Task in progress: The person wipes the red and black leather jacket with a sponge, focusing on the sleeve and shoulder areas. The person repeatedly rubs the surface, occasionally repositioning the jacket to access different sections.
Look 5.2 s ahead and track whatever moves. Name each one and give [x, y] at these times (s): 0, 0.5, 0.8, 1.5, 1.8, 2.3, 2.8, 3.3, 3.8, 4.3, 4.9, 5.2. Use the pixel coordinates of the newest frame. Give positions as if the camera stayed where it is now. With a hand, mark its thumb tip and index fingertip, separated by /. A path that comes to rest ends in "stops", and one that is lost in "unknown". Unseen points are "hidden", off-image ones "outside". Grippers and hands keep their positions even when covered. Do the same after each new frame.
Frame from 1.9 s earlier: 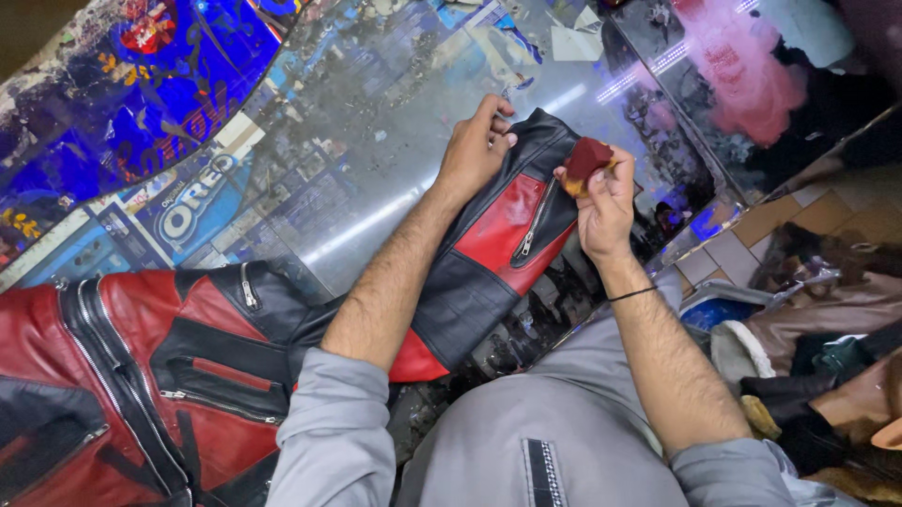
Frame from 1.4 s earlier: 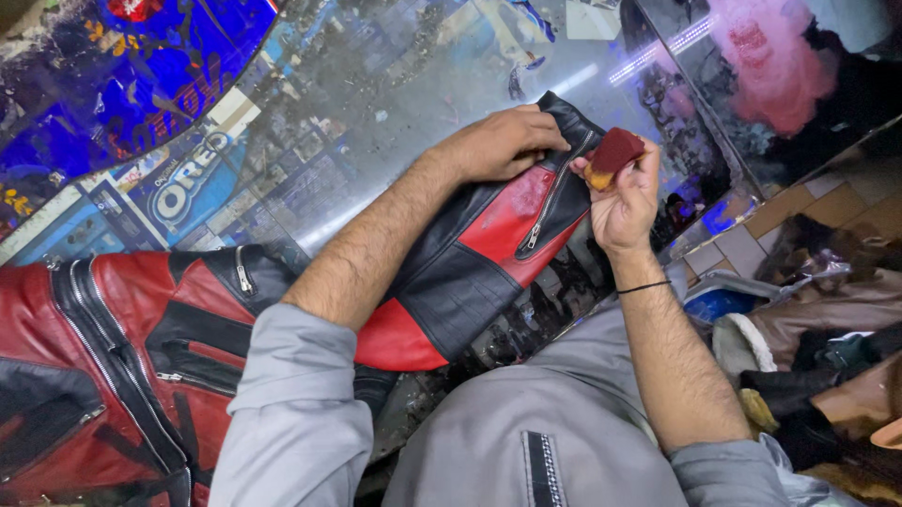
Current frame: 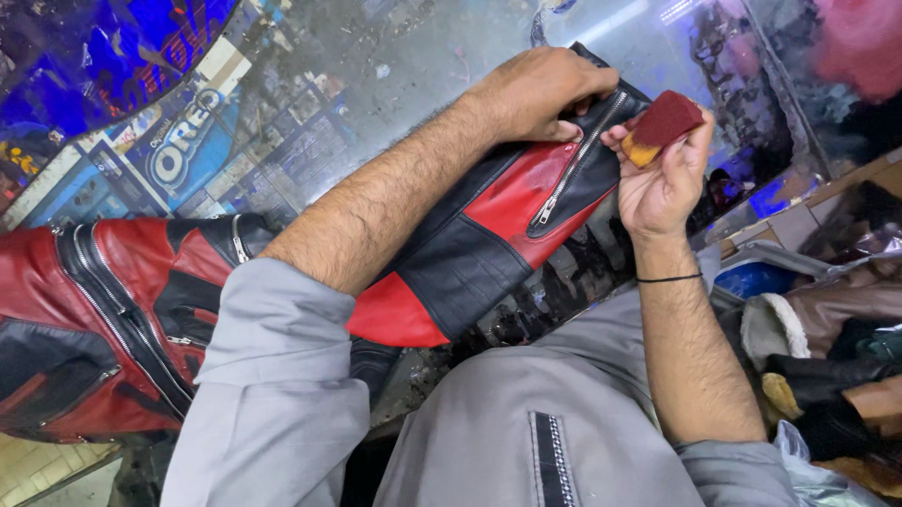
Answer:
red-stained yellow sponge: [660, 127] [665, 124] [665, 121] [665, 123] [655, 127] [655, 130] [648, 124] [651, 138] [886, 71] outside outside outside
red and black leather jacket: [194, 331] [222, 334] [182, 329] [280, 366] stops
left hand: [573, 136]/[595, 94] [554, 98]/[588, 93] [544, 123]/[588, 120] [565, 185]/[585, 157] [622, 270]/[589, 238] [613, 254]/[587, 225] [629, 256]/[594, 226] [629, 273]/[614, 244] [558, 333]/[562, 321] [584, 329]/[569, 314] stops
right hand: [683, 143]/[678, 108] [685, 139]/[680, 104] [687, 136]/[681, 101] [684, 138]/[682, 102] [675, 139]/[669, 105] [673, 142]/[668, 111] [669, 135]/[663, 104] [677, 143]/[658, 113] [884, 72]/outside outside outside outside

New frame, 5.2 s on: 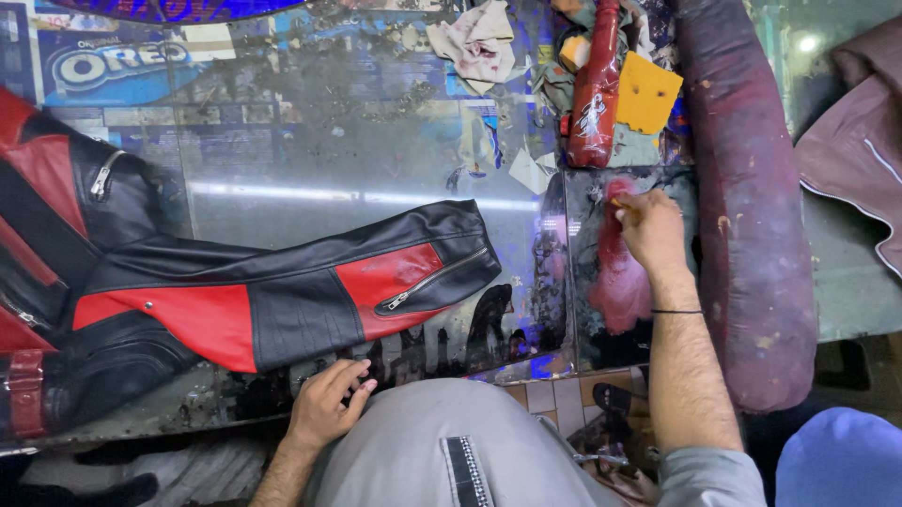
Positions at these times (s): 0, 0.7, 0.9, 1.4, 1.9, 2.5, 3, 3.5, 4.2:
red-stained yellow sponge: [622, 206] [629, 195] [628, 192] [472, 273] [435, 281] [433, 271] [405, 268] [201, 339] [194, 320]
red and black leather jacket: [63, 299] [63, 299] [63, 299] [63, 299] outside outside outside outside outside
left hand: [371, 384]/[365, 362] [380, 371]/[375, 354] [373, 366]/[368, 355] [309, 215]/[305, 201] [333, 267]/[338, 245] [356, 256]/[350, 246] [343, 257]/[348, 250] [329, 266]/[332, 256] [370, 258]/[377, 247]
right hand: [622, 211]/[624, 197] [638, 199]/[632, 193] [638, 197]/[637, 186] [479, 288]/[490, 257] [441, 293]/[450, 272] [442, 281]/[444, 259] [413, 282]/[415, 254] [196, 351]/[201, 320] [176, 336]/[185, 310]

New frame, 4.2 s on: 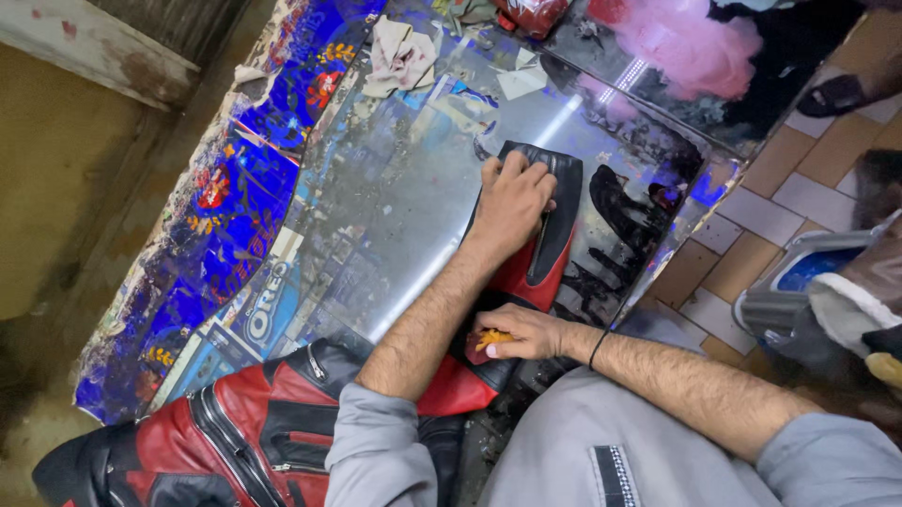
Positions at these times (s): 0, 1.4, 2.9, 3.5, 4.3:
red-stained yellow sponge: [488, 341] [516, 262] [507, 261] [526, 243] [510, 244]
red and black leather jacket: [321, 439] [386, 428] stops
left hand: [548, 204]/[544, 191] [534, 314]/[470, 281] [525, 308]/[463, 271] [477, 274]/[432, 248] [487, 267]/[436, 241]
right hand: [488, 356]/[477, 340] [518, 269]/[505, 252] [506, 263]/[495, 251] [523, 244]/[519, 226] [510, 250]/[506, 222]

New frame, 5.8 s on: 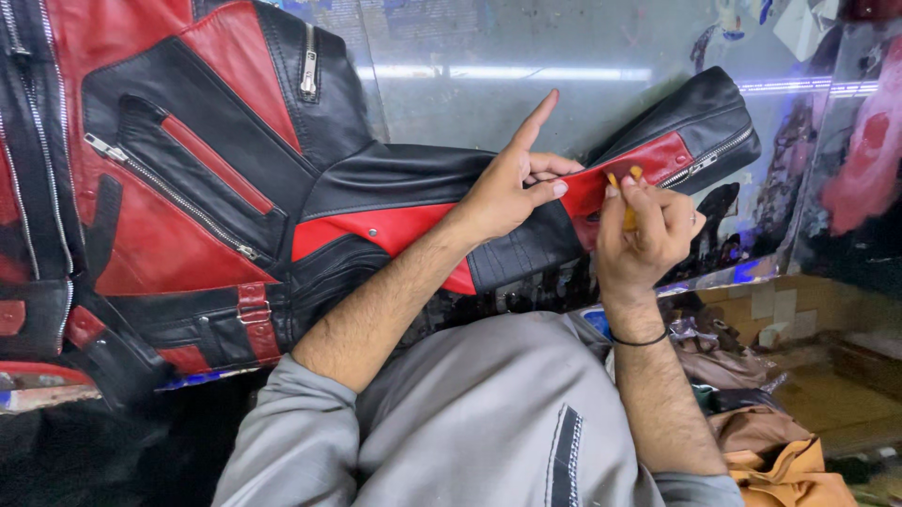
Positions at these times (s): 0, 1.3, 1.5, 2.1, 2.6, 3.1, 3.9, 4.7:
red-stained yellow sponge: [624, 192] [614, 203] [611, 210] [591, 210] [590, 213] [586, 212] [604, 205] [627, 205]
left hand: [563, 188]/[550, 97] [564, 192]/[556, 96] [559, 202]/[563, 97] stops
right hand: [609, 188]/[616, 185] [599, 196]/[610, 191] [595, 202]/[605, 198] [584, 208]/[591, 205] [583, 207]/[589, 206] [581, 212]/[585, 205] [602, 210]/[605, 203] [603, 208]/[595, 212]

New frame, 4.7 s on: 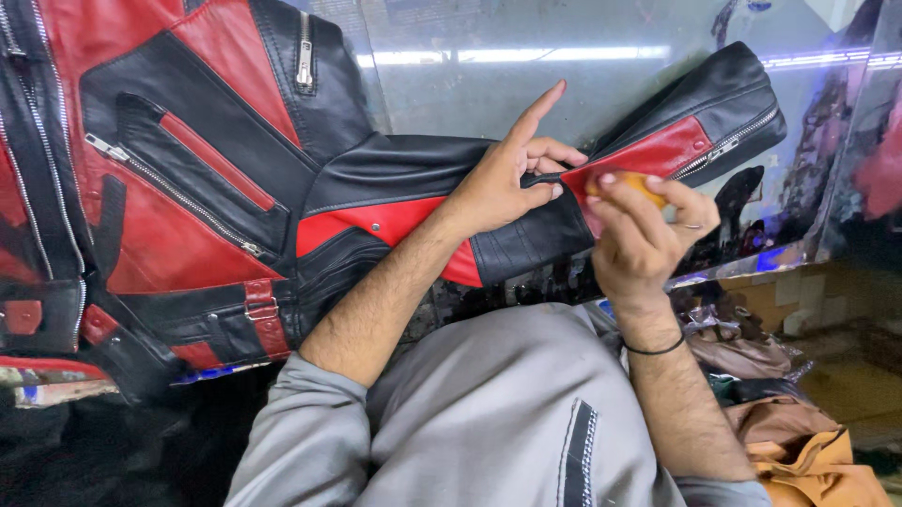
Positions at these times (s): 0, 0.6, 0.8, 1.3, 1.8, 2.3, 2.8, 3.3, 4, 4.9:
red-stained yellow sponge: [630, 190] [786, 153] [782, 102] [823, 107] [792, 144] [676, 216] [716, 223] [721, 234] [721, 245] [598, 195]
red and black leather jacket: [292, 218] [290, 226] [296, 230] [302, 225] [290, 231] [275, 219] [305, 239] stops
left hand: [556, 191]/[557, 84] [548, 207]/[558, 128] [546, 210]/[554, 124] [556, 163]/[550, 101] [537, 166]/[554, 138] [553, 202]/[530, 200] [549, 228]/[535, 226] [553, 238]/[541, 238] [573, 249]/[568, 208] [571, 240]/[561, 184]
right hand: [605, 194]/[597, 198] [776, 167]/[823, 149] [791, 108]/[837, 90] [835, 126]/[876, 94] [806, 165]/[839, 129] [698, 236]/[709, 196] [735, 244]/[751, 213] [738, 249]/[750, 220] [739, 252]/[749, 226] [613, 205]/[595, 195]

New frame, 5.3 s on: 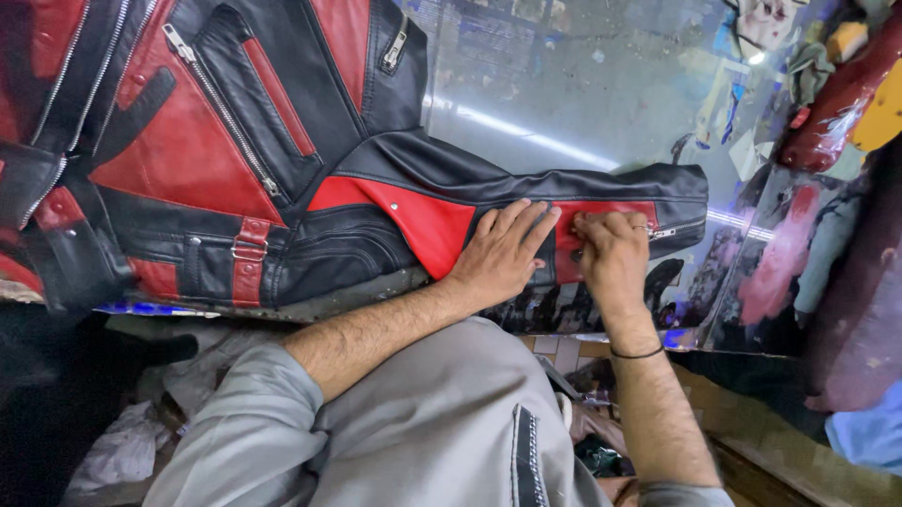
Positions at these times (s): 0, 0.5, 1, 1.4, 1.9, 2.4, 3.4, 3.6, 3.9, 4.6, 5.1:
red-stained yellow sponge: [581, 225] [575, 235] [621, 232] [601, 234] [574, 247] [592, 242] [572, 248] [630, 238] [599, 238] [640, 246] [750, 219]
left hand: [539, 266]/[553, 210] [543, 265]/[555, 209] [541, 268]/[555, 212] [541, 267]/[554, 211] [543, 267]/[555, 211] [543, 266]/[555, 211] [543, 265]/[556, 209] [541, 266]/[554, 210] [540, 265]/[552, 209] [537, 266]/[548, 221] [500, 295]/[484, 287]
right hand: [589, 237]/[577, 226] [586, 245]/[575, 234] [625, 240]/[622, 233] [596, 244]/[594, 238] [578, 254]/[577, 246] [591, 248]/[595, 240] [578, 257]/[580, 245] [617, 233]/[625, 230] [592, 235]/[599, 227] [627, 248]/[642, 238] [746, 231]/[778, 204]

